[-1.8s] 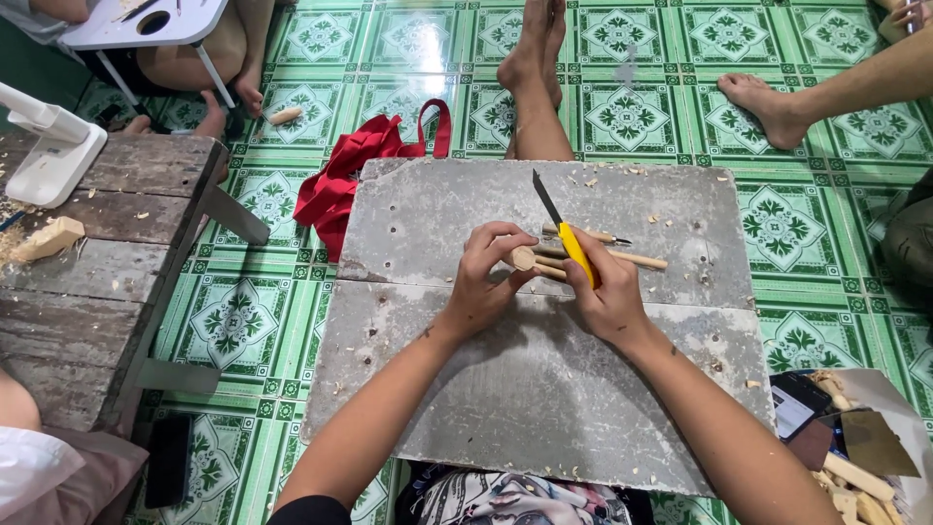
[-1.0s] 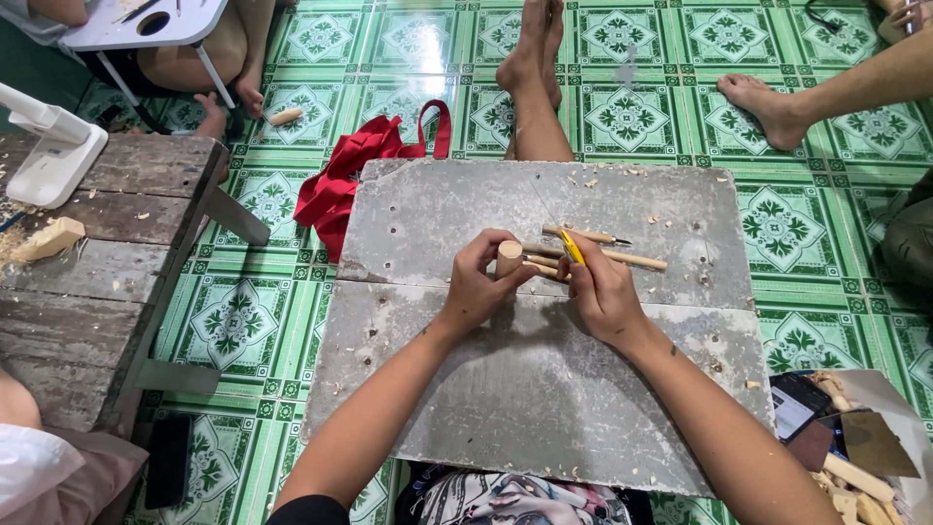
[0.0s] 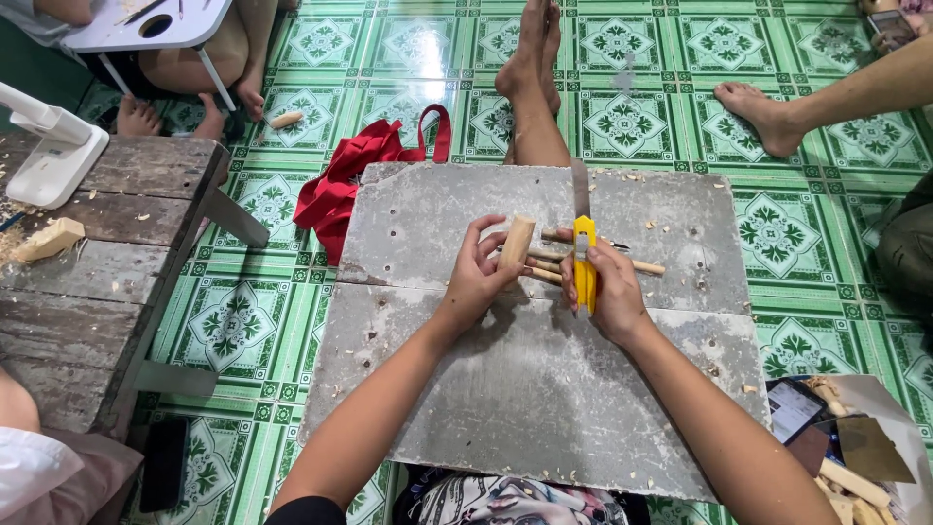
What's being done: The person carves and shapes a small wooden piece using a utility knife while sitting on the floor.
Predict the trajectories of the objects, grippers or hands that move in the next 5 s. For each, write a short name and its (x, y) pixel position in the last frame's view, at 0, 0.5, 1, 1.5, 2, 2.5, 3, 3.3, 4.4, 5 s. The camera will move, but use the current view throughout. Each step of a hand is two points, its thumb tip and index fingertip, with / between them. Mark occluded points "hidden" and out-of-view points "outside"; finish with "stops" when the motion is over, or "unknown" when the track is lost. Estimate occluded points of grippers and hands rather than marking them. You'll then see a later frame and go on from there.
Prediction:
yellow utility knife: (583, 233) (579, 238) (564, 238) (538, 268) (535, 273) (534, 266) (542, 255) (538, 267) (547, 253) (535, 266)
small cylindrical wooden piece: (515, 248) (512, 243) (506, 260) (512, 266) (509, 267) (508, 265) (505, 262) (515, 264) (503, 261) (513, 263)
left hand: (521, 269)/(502, 218) (515, 252)/(495, 226) (519, 257)/(513, 230) (530, 287)/(529, 258) (542, 287)/(528, 267) (546, 277)/(522, 274) (552, 268)/(522, 269) (548, 283)/(531, 262) (542, 266)/(522, 255) (543, 276)/(533, 260)
right hand: (591, 249)/(561, 234) (582, 261)/(562, 226) (575, 263)/(559, 230) (550, 284)/(540, 248) (545, 286)/(531, 256) (546, 281)/(535, 251) (549, 274)/(543, 236) (549, 283)/(539, 252) (551, 273)/(547, 233) (547, 280)/(538, 250)

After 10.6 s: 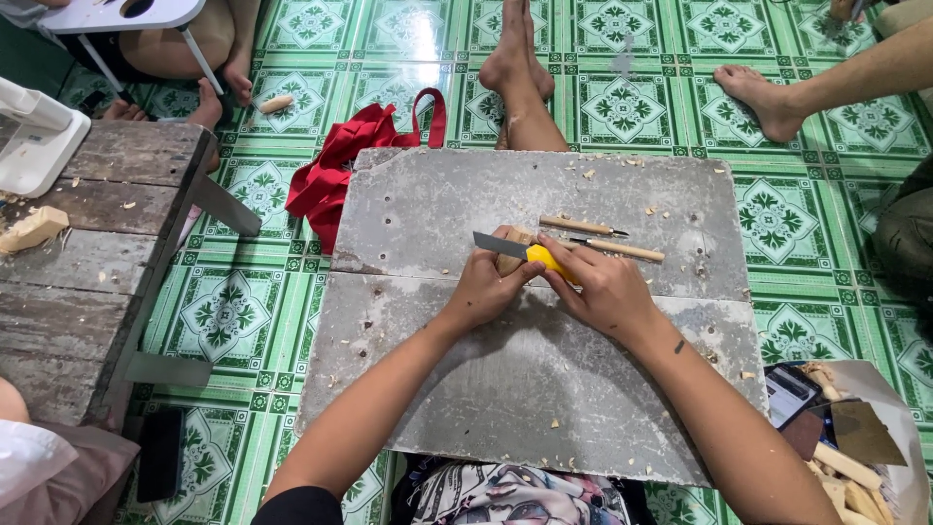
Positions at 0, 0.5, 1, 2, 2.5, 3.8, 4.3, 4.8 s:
yellow utility knife: (535, 254) (537, 249) (535, 254) (546, 239) (533, 255) (579, 225) (538, 250) (532, 259)
left hand: (543, 264)/(531, 252) (547, 259)/(522, 261) (543, 260)/(524, 258) (533, 251)/(521, 245) (542, 270)/(528, 249) (524, 253)/(520, 222) (531, 271)/(528, 226) (546, 274)/(532, 243)
right hand: (547, 271)/(539, 237) (546, 268)/(540, 233) (548, 268)/(541, 231) (553, 260)/(551, 222) (544, 272)/(538, 236) (600, 227)/(560, 231) (547, 273)/(546, 240) (546, 275)/(536, 242)

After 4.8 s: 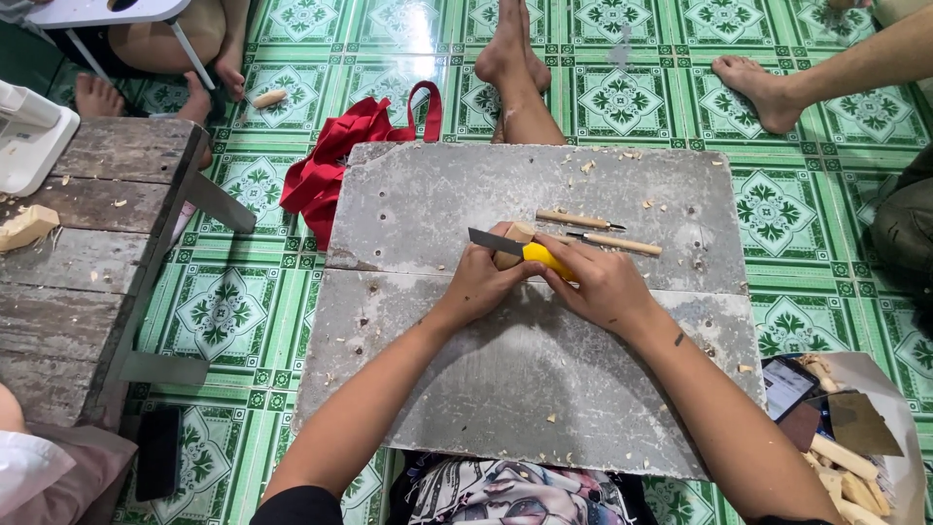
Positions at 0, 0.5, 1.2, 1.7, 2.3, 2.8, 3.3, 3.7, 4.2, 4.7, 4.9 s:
yellow utility knife: (531, 252) (532, 248) (531, 252) (531, 253) (532, 251) (534, 244) (535, 245) (538, 233) (540, 246) (533, 254) (538, 256)
small cylindrical wooden piece: (512, 248) (508, 250) (509, 250) (509, 248) (510, 248) (506, 249) (506, 250) (493, 241) (517, 246) (507, 253) (509, 250)
left hand: (546, 267)/(531, 236) (550, 262)/(525, 244) (543, 268)/(530, 241) (543, 263)/(530, 247) (539, 264)/(526, 248) (542, 260)/(510, 272) (542, 259)/(520, 265) (543, 246)/(514, 243) (541, 261)/(535, 242) (533, 266)/(521, 244) (554, 268)/(503, 231)
right hand: (545, 269)/(535, 236) (545, 267)/(538, 230) (544, 273)/(533, 234) (545, 273)/(534, 234) (546, 273)/(534, 235) (546, 264)/(538, 227) (546, 266)/(540, 230) (546, 259)/(545, 219) (556, 271)/(548, 234) (553, 287)/(542, 240) (557, 286)/(547, 246)

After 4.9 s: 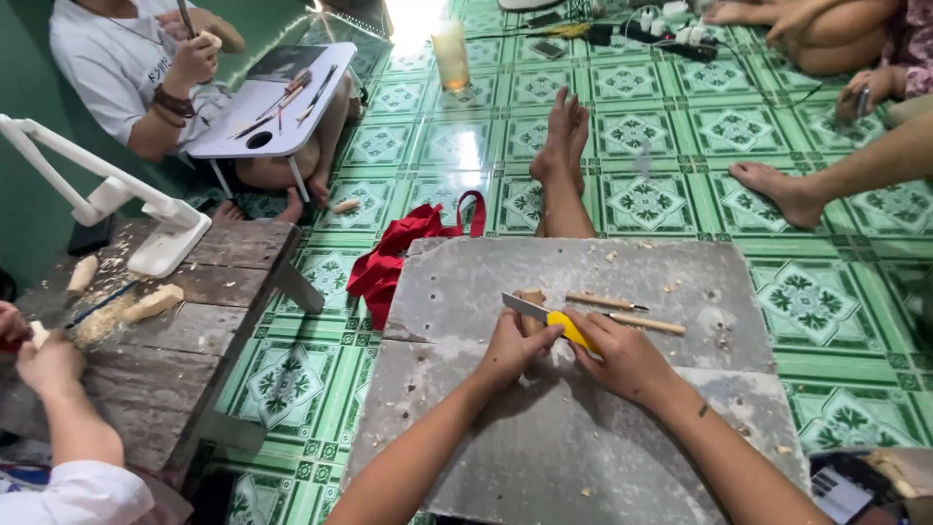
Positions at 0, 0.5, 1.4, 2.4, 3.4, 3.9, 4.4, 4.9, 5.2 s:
left hand: (572, 331)/(525, 300) (566, 333)/(547, 294) (560, 324)/(540, 304) (559, 328)/(546, 298) (569, 320)/(539, 302) (564, 327)/(548, 309) (570, 325)/(546, 319) (565, 320)/(543, 316) (562, 330)/(550, 312)

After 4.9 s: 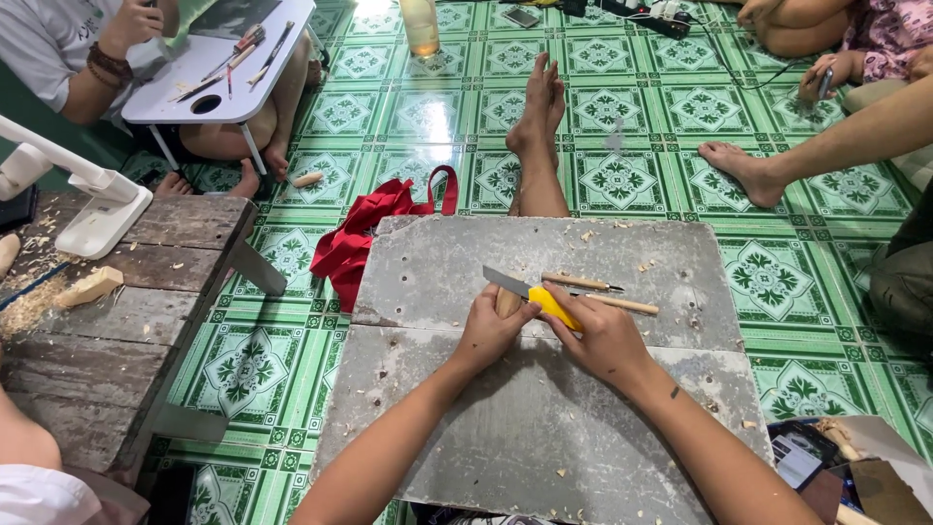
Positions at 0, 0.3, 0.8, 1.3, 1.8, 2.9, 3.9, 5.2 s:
yellow utility knife: (536, 295) (531, 303) (534, 295) (535, 299) (550, 288) (557, 302) (544, 307) (551, 295)
small cylindrical wooden piece: (507, 302) (512, 301) (505, 303) (513, 301) (511, 298) (513, 309) (488, 305) (516, 317)
left hand: (543, 304)/(520, 300) (539, 314)/(527, 296) (544, 302)/(523, 299) (539, 316)/(523, 292) (530, 301)/(524, 281) (533, 312)/(533, 297) (519, 299)/(523, 295) (527, 307)/(527, 280)
right hand: (552, 319)/(544, 284) (548, 325)/(539, 291) (546, 320)/(541, 285) (551, 321)/(543, 289) (564, 311)/(548, 272) (561, 315)/(553, 298) (551, 315)/(564, 332) (566, 312)/(550, 288)

